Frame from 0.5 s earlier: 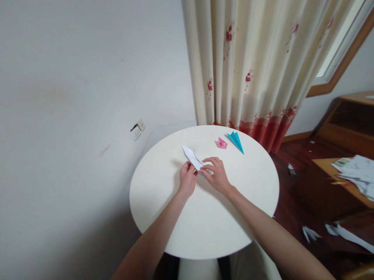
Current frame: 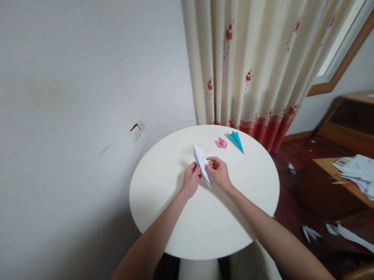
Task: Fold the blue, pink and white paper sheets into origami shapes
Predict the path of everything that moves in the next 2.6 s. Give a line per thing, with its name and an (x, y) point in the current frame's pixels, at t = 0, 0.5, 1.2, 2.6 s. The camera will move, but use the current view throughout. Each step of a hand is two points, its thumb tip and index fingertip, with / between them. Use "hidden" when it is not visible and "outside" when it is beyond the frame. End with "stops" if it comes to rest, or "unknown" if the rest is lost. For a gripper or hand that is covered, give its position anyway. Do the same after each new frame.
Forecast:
right hand: (205, 166)/(206, 161) (204, 166)/(203, 169) (208, 163)/(207, 164) (210, 168)/(202, 169)

